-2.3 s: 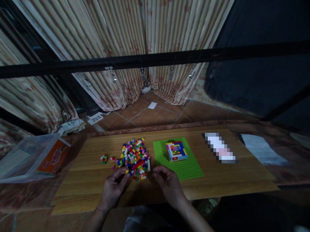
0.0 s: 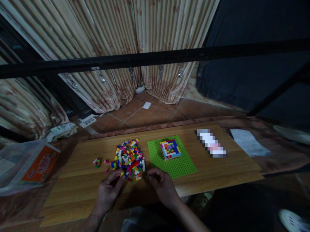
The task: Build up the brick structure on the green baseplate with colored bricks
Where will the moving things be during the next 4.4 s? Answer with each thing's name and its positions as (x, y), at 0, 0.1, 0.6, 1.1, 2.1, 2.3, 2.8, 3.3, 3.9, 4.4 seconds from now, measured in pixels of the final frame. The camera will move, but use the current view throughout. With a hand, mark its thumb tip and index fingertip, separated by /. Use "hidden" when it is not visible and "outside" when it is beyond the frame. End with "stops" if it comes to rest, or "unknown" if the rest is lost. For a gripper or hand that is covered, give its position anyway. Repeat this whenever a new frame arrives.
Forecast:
small yellow brick: (122, 174) (122, 174) (122, 174) (122, 174) (122, 174) (123, 174) (122, 175) (123, 176) (172, 152) (172, 147)
small toy brick: (146, 173) (147, 173) (168, 154) (168, 147) (166, 147) (167, 146) hidden hidden hidden hidden
right hand: (150, 177)/(146, 176) (150, 177)/(147, 175) (171, 157)/(168, 155) (170, 148)/(168, 146) (167, 148)/(167, 146) (168, 148)/(167, 146) (142, 167)/(138, 165) (125, 176)/(121, 180) (173, 154)/(172, 152) (173, 148)/(172, 147)

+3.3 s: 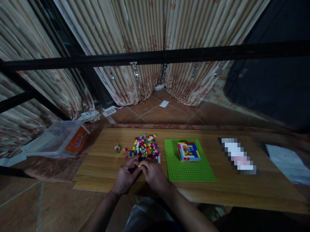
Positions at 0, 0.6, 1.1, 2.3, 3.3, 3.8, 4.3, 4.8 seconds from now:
small yellow brick: (139, 166) (191, 154) (191, 149) (189, 147) hidden hidden hidden hidden
left hand: (141, 168)/(140, 158) (140, 168)/(140, 161) (140, 167)/(140, 161) (140, 167)/(140, 161) (149, 174)/(151, 169) (154, 172)/(156, 171) (162, 180)/(166, 179) (164, 182)/(168, 176)
right hand: (142, 166)/(138, 168) (193, 156)/(191, 154) (193, 150)/(191, 149) (188, 149)/(189, 147) (229, 179)/(227, 176) (224, 185)/(220, 182) (178, 189)/(173, 183) (172, 183)/(164, 179)

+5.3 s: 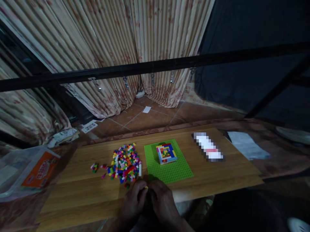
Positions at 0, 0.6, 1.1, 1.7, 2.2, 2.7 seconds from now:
small yellow-orange brick: (146, 187) (157, 178) (173, 160) (167, 150) stops
left hand: (145, 189)/(147, 185) (147, 189)/(148, 187) (148, 189)/(151, 189) stops
right hand: (152, 190)/(146, 192) (160, 181)/(153, 177) (176, 163)/(171, 160) (169, 151)/(165, 151) (168, 149)/(167, 149) (165, 149)/(167, 149)

